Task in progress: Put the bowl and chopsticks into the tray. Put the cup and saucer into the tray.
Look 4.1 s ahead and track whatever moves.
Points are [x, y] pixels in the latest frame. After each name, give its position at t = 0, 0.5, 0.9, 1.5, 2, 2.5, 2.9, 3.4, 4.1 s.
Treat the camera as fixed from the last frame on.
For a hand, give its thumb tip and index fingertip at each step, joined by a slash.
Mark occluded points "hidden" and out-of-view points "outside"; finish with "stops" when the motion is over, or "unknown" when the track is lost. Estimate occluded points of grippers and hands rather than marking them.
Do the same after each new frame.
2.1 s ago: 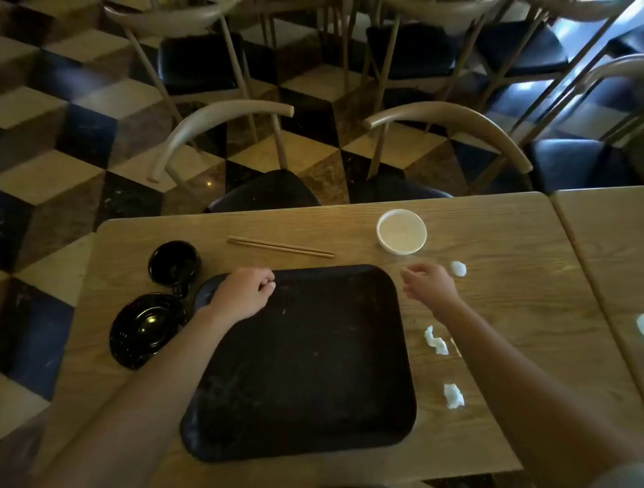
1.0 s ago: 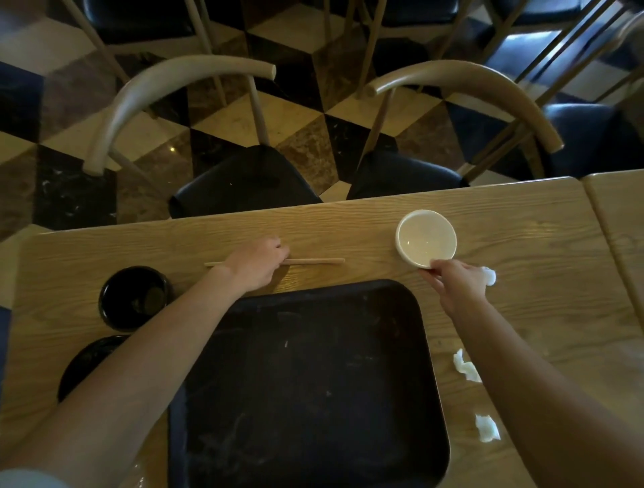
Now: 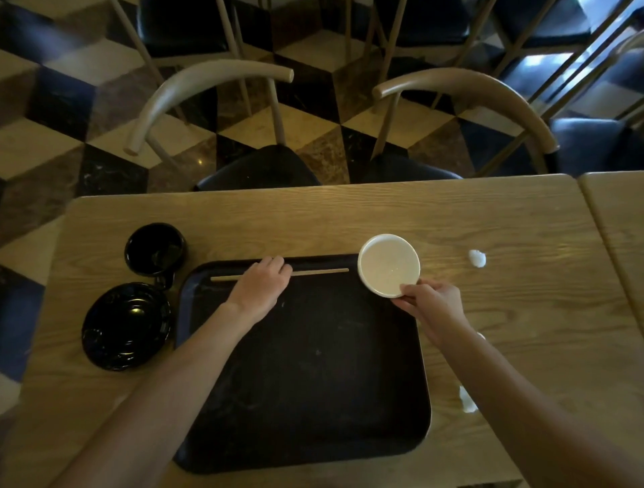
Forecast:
white bowl: [388, 266] [374, 279] [371, 275] stops
left hand: [273, 283]/[287, 267] [275, 288]/[284, 269] [265, 291]/[280, 274] [270, 289]/[284, 269] [282, 293]/[285, 271] [278, 363]/[276, 336] [238, 411]/[231, 386] [102, 402]/[101, 388] [102, 351]/[95, 344]
right hand: [401, 290]/[402, 283] [387, 300]/[391, 292] [384, 294]/[389, 288] [385, 288]/[389, 283] [391, 293]/[393, 294] [393, 331]/[396, 323] [367, 362]/[368, 353] [239, 332]/[241, 325] [159, 284]/[161, 286]

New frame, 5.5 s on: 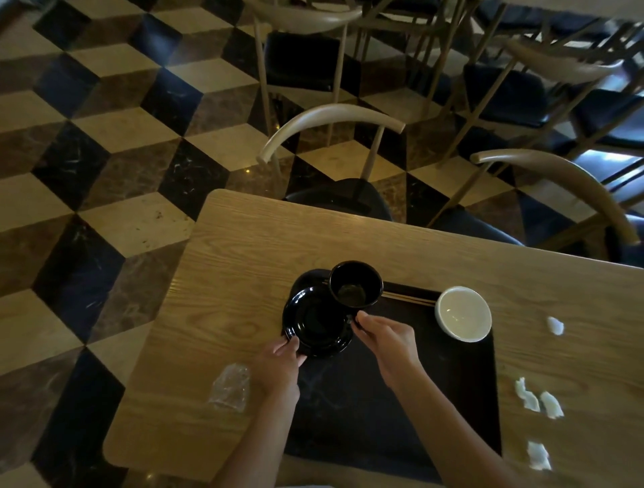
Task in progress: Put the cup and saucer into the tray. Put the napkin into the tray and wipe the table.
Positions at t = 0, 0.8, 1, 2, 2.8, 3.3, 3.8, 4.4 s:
black cup: [355, 285] [326, 304] stops
clear plastic wrapper: [230, 387] [230, 387] [230, 387] [230, 387] [230, 387] [232, 386] [250, 405] [341, 394]
crumpled white napkin: [538, 456] [538, 456] [538, 456] [538, 456] [538, 456] [538, 456] [545, 439] hidden
left hand: [297, 340]/[293, 336] [296, 332]/[296, 323] [304, 338]/[308, 333] [305, 345]/[310, 340] [281, 365]/[282, 357] [257, 413]/[248, 370] [264, 431]/[261, 407] [354, 411]/[344, 376]
right hand: [360, 317]/[356, 319] [323, 337]/[320, 337] [321, 337]/[319, 335] [316, 335]/[315, 335] [347, 358]/[353, 349] [502, 438]/[519, 418] [549, 451]/[548, 440] [558, 425]/[543, 404]

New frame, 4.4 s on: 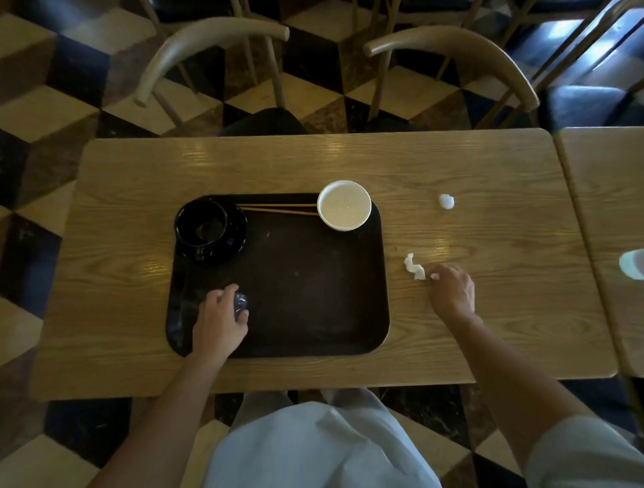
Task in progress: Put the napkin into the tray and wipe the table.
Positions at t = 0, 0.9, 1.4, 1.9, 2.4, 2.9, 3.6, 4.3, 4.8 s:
clear plastic wrapper: [238, 303] [227, 307] [211, 299] [192, 305] [192, 305] [192, 305] [192, 305] [192, 305] hidden
crumpled white napkin: [414, 267] [372, 267] [337, 289] [347, 273] [347, 273] [347, 273] [347, 273] [347, 273] hidden
crumpled white napkin: [436, 276] [378, 272] [339, 293] [342, 289] [350, 291] stops
crumpled white napkin: hidden hidden hidden [345, 296] [341, 298] [363, 303] [385, 263] [467, 211] [471, 194]
left hand: [246, 312]/[234, 286] [234, 322]/[226, 289] [212, 313]/[203, 279] [219, 317]/[210, 280] [265, 312]/[268, 280] [274, 307]/[273, 279] [354, 254]/[357, 236] [424, 192]/[421, 176] [425, 182]/[427, 163]
right hand: [441, 286]/[430, 272] [371, 268]/[366, 254] [335, 296]/[333, 277] [335, 301]/[345, 265] [340, 307]/[341, 297] [357, 293]/[354, 281] [395, 262]/[385, 261] [474, 205]/[476, 203] [477, 192]/[473, 193]

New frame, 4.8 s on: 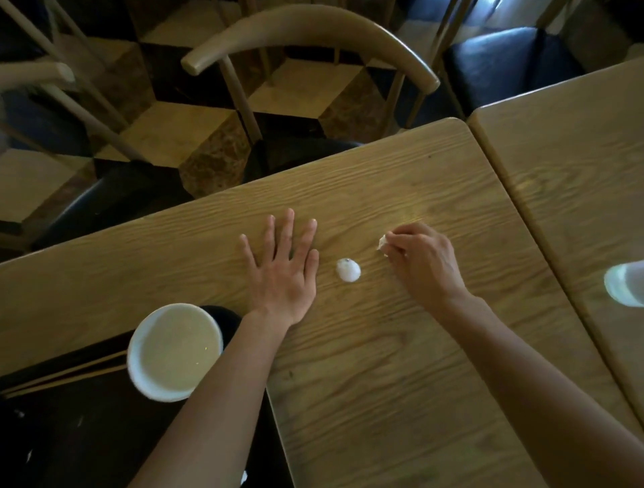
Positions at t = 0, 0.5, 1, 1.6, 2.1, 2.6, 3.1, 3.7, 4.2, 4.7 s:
crumpled white napkin: [383, 244] [358, 295] [363, 258] [369, 243] [365, 282] [353, 333] [347, 294] [354, 223] [361, 347] [339, 450]
left hand: [311, 250]/[308, 217] [312, 252]/[310, 219] [312, 249]/[309, 218] [313, 250]/[309, 217] [312, 249]/[309, 217] [309, 251]/[309, 219] [310, 249]/[310, 218] [309, 249]/[310, 218] [309, 246]/[310, 221] [288, 366]/[297, 343]
right hand: [389, 245]/[385, 246] [368, 299]/[357, 302] [378, 258]/[365, 256] [382, 240]/[366, 237] [380, 283]/[362, 284] [368, 325]/[349, 336] [364, 291]/[347, 297] [366, 211]/[351, 209] [378, 340]/[361, 342] [359, 442]/[342, 453]

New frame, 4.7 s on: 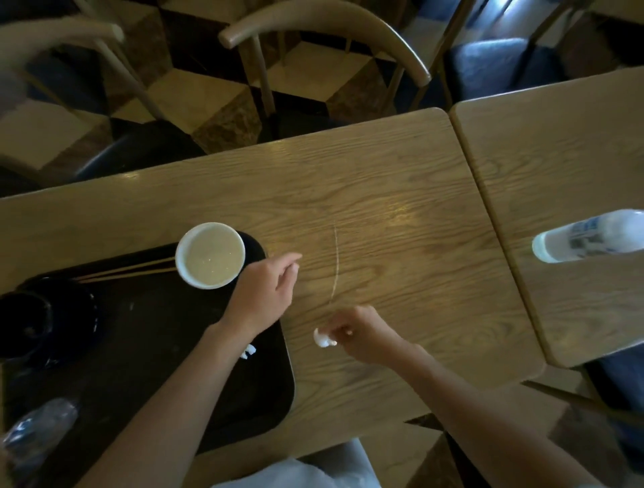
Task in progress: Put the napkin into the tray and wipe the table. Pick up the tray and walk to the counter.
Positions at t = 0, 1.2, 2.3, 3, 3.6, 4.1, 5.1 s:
white bowl: [209, 256] [209, 256] [209, 256] [209, 256] [209, 256] [211, 254] outside
pair of wooden chopsticks: [121, 272] [121, 272] [121, 272] [121, 272] [121, 272] [135, 273] outside
black cup: [20, 325] [20, 325] [20, 325] [20, 325] [20, 325] [18, 325] outside
black saucer: [58, 322] [58, 322] [58, 322] [58, 322] [58, 322] [59, 322] outside
clear plastic wrapper: [40, 430] [40, 430] [40, 430] [40, 430] [40, 430] [47, 433] outside
crumpled white napkin: hidden hidden [234, 320] [234, 320] [234, 320] [236, 318] [39, 344]
crumpled white napkin: [249, 351] [249, 351] [249, 351] [249, 351] [249, 351] [247, 346] [82, 371]
crumpled white napkin: [323, 338] [319, 321] [249, 304] [249, 303] [249, 303] [252, 301] [51, 307]
dark rectangular tray: [143, 357] [143, 357] [143, 357] [143, 357] [162, 352] [166, 353] [22, 439]
left hand: [295, 266]/[301, 255] [273, 314]/[283, 289] [177, 385]/[170, 343] [72, 396]/[70, 372] [18, 388]/[24, 396] [19, 387]/[24, 396] outside
right hand: [338, 332]/[325, 337] [332, 319]/[315, 317] [258, 310]/[254, 300] [273, 329]/[280, 311] [271, 311]/[278, 315] [276, 307]/[284, 310] [119, 280]/[131, 279]

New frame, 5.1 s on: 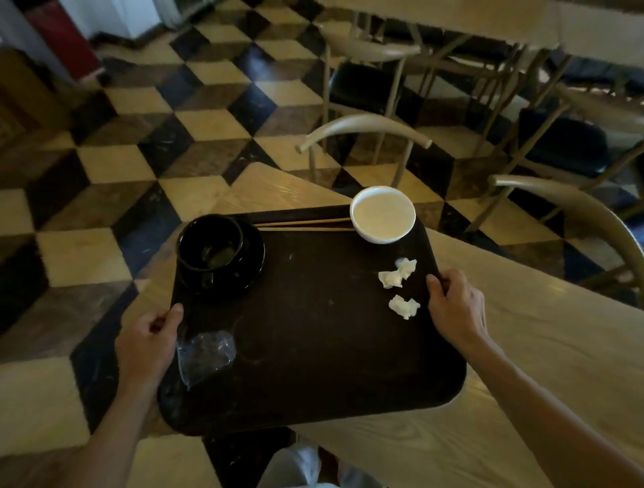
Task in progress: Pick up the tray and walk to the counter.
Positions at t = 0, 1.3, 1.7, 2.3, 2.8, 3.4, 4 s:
white bowl: [382, 214] outside hidden hidden hidden hidden hidden
pair of wooden chopsticks: [300, 225] outside hidden hidden hidden hidden hidden
black cup: [210, 244] outside hidden hidden hidden hidden hidden
black saucer: [224, 257] outside hidden hidden hidden hidden hidden
clear plastic wrapper: [206, 356] outside outside outside outside outside hidden
crumpled white napkin: [389, 279] outside outside outside outside outside hidden
crumpled white napkin: [404, 307] outside outside outside outside outside hidden
crumpled white napkin: [406, 267] outside outside outside outside outside hidden
dark rectangular tray: [310, 315] outside outside outside outside outside outside
left hand: [177, 305]/[179, 327] outside unknown
right hand: [431, 276]/[433, 280] outside outside outside outside outside outside

